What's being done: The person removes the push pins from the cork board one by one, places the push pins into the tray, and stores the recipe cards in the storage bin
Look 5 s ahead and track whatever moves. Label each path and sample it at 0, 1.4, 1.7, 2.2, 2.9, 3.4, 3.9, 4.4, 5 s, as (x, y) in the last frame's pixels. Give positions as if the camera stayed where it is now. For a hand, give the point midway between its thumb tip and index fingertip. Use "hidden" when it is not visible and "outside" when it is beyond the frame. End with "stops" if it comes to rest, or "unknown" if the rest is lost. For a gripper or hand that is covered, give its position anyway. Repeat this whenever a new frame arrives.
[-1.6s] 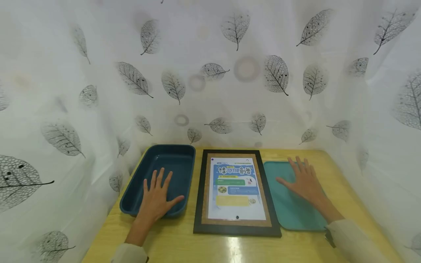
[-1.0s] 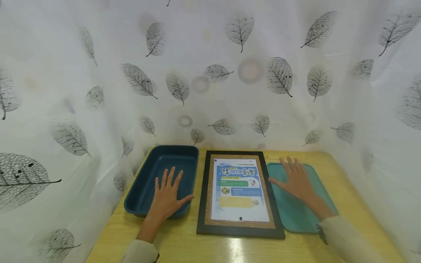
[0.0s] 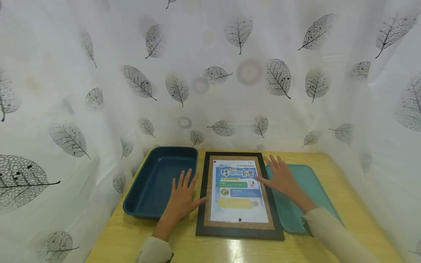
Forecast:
left hand: (202, 186) (221, 195) (221, 196) unknown
right hand: (261, 168) (246, 171) (243, 172) (241, 174) (237, 172) (231, 169) (229, 166) (226, 166) (223, 164)

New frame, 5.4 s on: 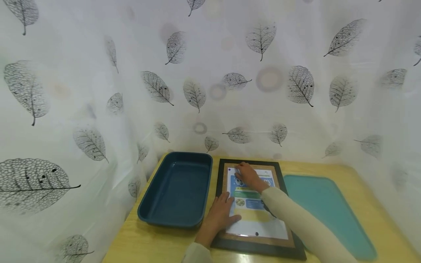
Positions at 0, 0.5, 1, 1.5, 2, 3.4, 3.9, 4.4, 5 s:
right hand: (235, 171) (230, 170) (227, 170) (226, 170) (225, 169) (229, 170) stops

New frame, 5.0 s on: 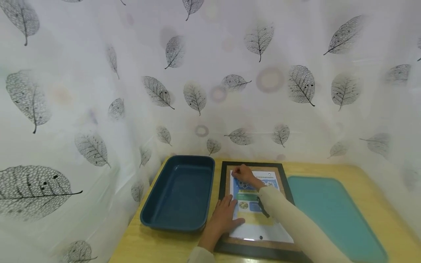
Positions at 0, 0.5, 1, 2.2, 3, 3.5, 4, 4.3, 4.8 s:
red push pin: (232, 173) (237, 172) (244, 172) (274, 174) (292, 179) (292, 181) (291, 180) hidden hidden
right hand: (233, 175) (237, 172) (244, 173) (274, 175) (293, 180) (293, 182) (292, 181) (289, 179) (281, 177)

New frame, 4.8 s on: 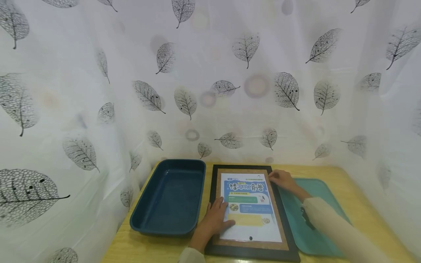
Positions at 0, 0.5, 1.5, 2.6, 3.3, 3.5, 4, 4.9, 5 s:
white push pin: (260, 177) (260, 177) (258, 176) (258, 176) (258, 176) (258, 177) (260, 176) (269, 177) (269, 176)
right hand: (269, 178) (265, 179) (258, 176) (258, 177) (258, 178) (259, 179) (259, 178) (267, 179) (268, 180)

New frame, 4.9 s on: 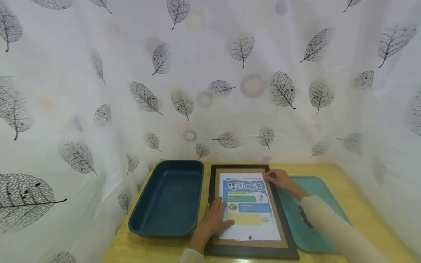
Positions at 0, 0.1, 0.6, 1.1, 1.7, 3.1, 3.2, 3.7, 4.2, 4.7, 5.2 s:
white push pin: (266, 175) (267, 175) (274, 178) (277, 182) (278, 183) hidden hidden hidden hidden hidden hidden
right hand: (265, 178) (266, 178) (274, 180) (278, 184) (280, 185) (274, 191) (273, 191) (269, 195) (269, 199) (266, 203) (262, 208)

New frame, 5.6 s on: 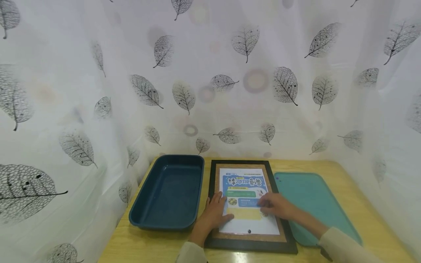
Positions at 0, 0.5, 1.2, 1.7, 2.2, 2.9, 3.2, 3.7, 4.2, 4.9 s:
dark green push pin: (249, 232) (249, 232) (249, 232) (249, 232) (249, 231) (250, 231) (250, 232) (238, 235) (238, 235) (233, 234)
right hand: (259, 208) (256, 213) (252, 223) (249, 233) (249, 235) (250, 234) (249, 234) (253, 236) (244, 233) (233, 237)

